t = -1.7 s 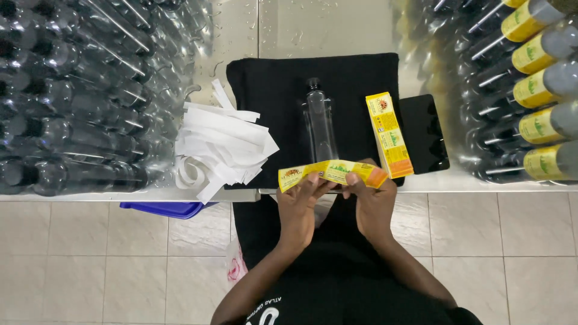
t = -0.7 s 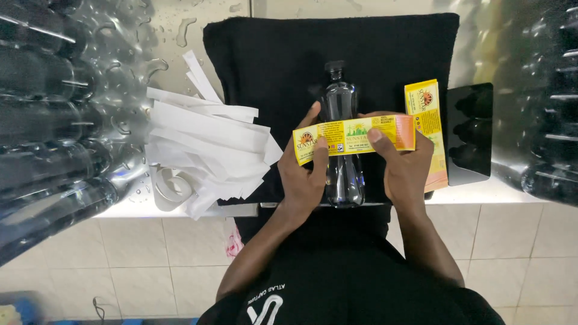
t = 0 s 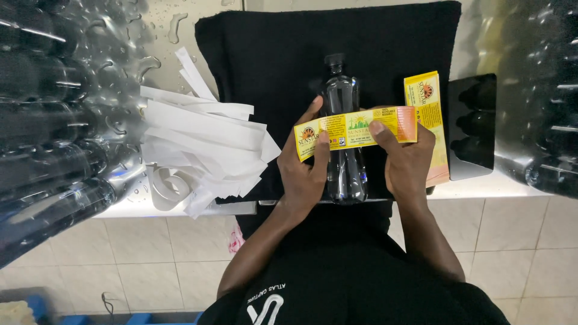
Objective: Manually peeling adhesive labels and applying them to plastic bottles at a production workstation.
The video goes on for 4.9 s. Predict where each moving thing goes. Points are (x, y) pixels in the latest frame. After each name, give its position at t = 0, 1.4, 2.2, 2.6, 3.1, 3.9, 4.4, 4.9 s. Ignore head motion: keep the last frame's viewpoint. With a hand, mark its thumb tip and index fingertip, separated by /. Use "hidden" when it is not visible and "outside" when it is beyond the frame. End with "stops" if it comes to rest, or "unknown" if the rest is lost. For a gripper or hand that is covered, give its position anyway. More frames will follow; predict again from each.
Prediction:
clear plastic bottle with black cap: (343, 131) (343, 131) (346, 157) (402, 208) (439, 210) (384, 236) (335, 217) (352, 201)
yellow adhesive label: (356, 129) (352, 126) (349, 163) (404, 220) (424, 235) (392, 265) (350, 237) (372, 208)
left hand: (329, 139)/(318, 106) (326, 133)/(313, 102) (328, 167)/(320, 133) (375, 254)/(345, 207) (418, 306)/(428, 304) (414, 316)/(374, 232) (283, 247)/(293, 158) (377, 245)/(303, 150)
right hand: (375, 124)/(385, 110) (369, 125)/(380, 121) (354, 203)/(367, 151) (379, 251)/(389, 192) (376, 241)/(406, 189) (373, 242)/(418, 226) (344, 242)/(382, 237) (351, 240)/(379, 193)

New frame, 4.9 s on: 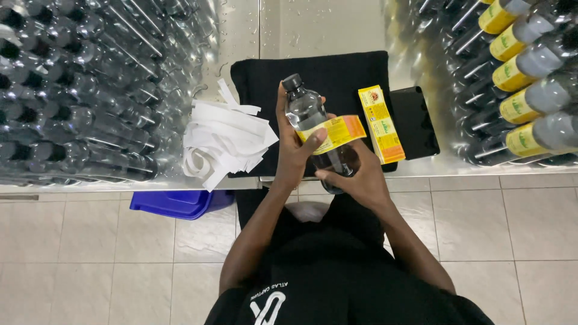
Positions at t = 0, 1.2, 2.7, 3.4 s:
clear plastic bottle with black cap: (317, 134) (331, 179) (328, 149) (373, 171)
yellow adhesive label: (329, 135) (346, 173) (332, 156) hidden
left hand: (324, 134)/(282, 87) (371, 202)/(317, 164) (350, 156)/(305, 105) (384, 171)/(378, 143)
right hand: (323, 174)/(341, 143) (355, 193)/(345, 152) (328, 184)/(355, 158) (389, 188)/(412, 141)

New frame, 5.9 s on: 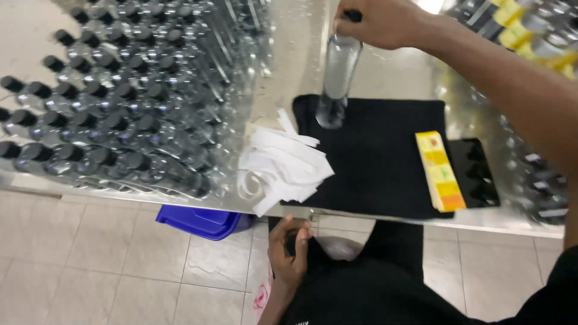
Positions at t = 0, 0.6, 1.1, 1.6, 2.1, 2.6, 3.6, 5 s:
clear plastic bottle with black cap: (340, 72) (377, 153) (372, 161) (373, 162) (380, 159) stops
yellow adhesive label: hidden hidden hidden hidden (444, 168) (444, 168) (444, 168) (457, 222)
left hand: (301, 233)/(289, 216) (374, 175)/(364, 155) (383, 176)/(369, 153) (394, 178)/(367, 152) (391, 176)/(367, 151) (324, 252)/(327, 244) (366, 258)/(371, 248) (483, 205)/(476, 191)
right hand: (348, 39)/(349, 42) (367, 111)/(360, 119) (367, 121)/(364, 128) (361, 120)/(361, 121) (402, 209)/(406, 216) (377, 249)/(407, 236) (455, 237)/(445, 222) (497, 211)/(512, 201)

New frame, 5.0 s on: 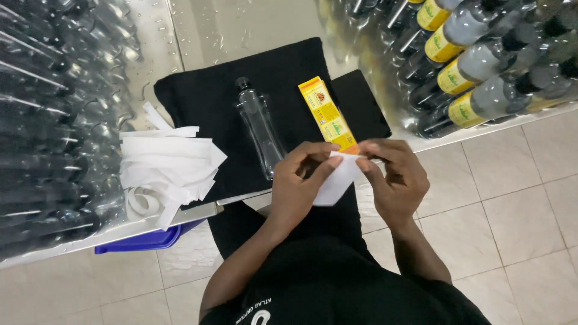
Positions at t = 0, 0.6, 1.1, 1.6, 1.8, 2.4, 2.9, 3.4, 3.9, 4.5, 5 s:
yellow adhesive label: (338, 176) (341, 168) (348, 162) (307, 170) (325, 181) (316, 173) (336, 183) (321, 161) (307, 125) (255, 167) (282, 159)
white backing paper strip: (336, 181) (339, 170) (340, 164) (307, 192) (317, 207) (313, 179) (241, 165) (186, 155) (156, 161) hidden hidden
left hand: (339, 162)/(335, 147) (327, 161)/(327, 150) (320, 166)/(320, 156) (288, 157)/(277, 134) (318, 177)/(308, 151) (332, 230)/(327, 192) (326, 202)/(330, 183) (142, 149)/(157, 138) (146, 160)/(152, 153) (223, 171)/(229, 157) (261, 169)/(256, 159)
right hand: (358, 160)/(368, 146) (329, 170)/(338, 150) (366, 163)/(372, 162) (383, 176)/(379, 172) (344, 175)/(344, 158) (360, 180)/(358, 175) (327, 201)/(329, 194) (368, 174)/(368, 168) (325, 146)/(327, 135) (301, 184)/(287, 169) (299, 162)/(298, 155)

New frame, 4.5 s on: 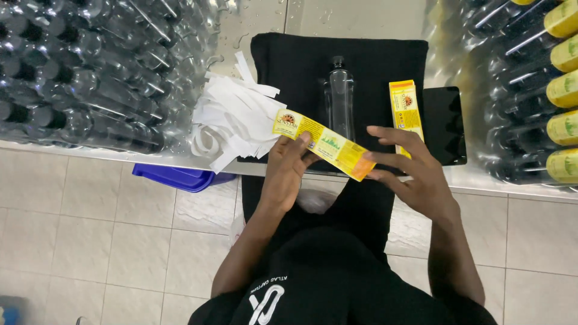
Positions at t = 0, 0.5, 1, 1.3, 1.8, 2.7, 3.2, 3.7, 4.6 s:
clear plastic bottle with black cap: (340, 107) (340, 107) (340, 107) (340, 107) (340, 107) (340, 107) (341, 104) (367, 123) (380, 147)
yellow adhesive label: (323, 144) (350, 143) (349, 109) (349, 100) (348, 102) (348, 99) (342, 96) (359, 129) (373, 165)
left hand: (304, 135)/(308, 125) (337, 146)/(330, 136) (327, 109)/(319, 104) (328, 96)/(321, 86) (327, 98)/(320, 84) (330, 97)/(324, 85) (334, 96)/(323, 86) (351, 130)/(330, 100) (348, 159)/(361, 139)
right hand: (370, 174)/(365, 154) (375, 153)/(372, 146) (368, 106)/(371, 111) (367, 99)/(369, 100) (371, 101)/(374, 98) (367, 97)/(369, 102) (356, 101)/(358, 111) (354, 161)/(348, 138) (347, 166)/(374, 146)

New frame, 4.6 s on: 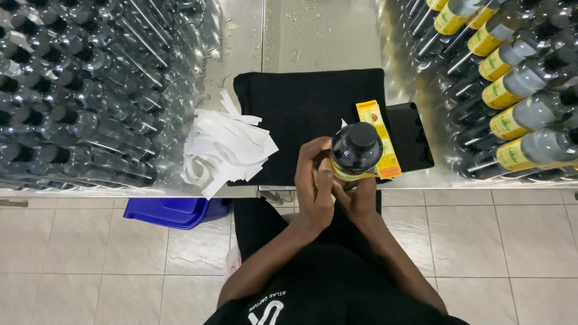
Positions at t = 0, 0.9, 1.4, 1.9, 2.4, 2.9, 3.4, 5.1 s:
clear plastic bottle with black cap: (354, 155) (322, 156) (325, 155) (331, 154) (330, 152) (335, 156) (339, 158) hidden
yellow adhesive label: (350, 172) (342, 174) (339, 166) (336, 163) (335, 161) (340, 163) (344, 169) hidden
left hand: (323, 162)/(333, 145) (326, 176)/(296, 109) (356, 177)/(331, 124) (361, 173)/(332, 129) (366, 169)/(341, 138) (371, 170)/(349, 139) (377, 189)/(352, 153) (331, 166)/(324, 141)
right hand: (330, 179)/(352, 158) (318, 194)/(343, 161) (333, 205)/(332, 184) (330, 198)/(346, 172) (333, 194)/(353, 169) (336, 195)/(367, 169) (342, 196)/(366, 169) unknown

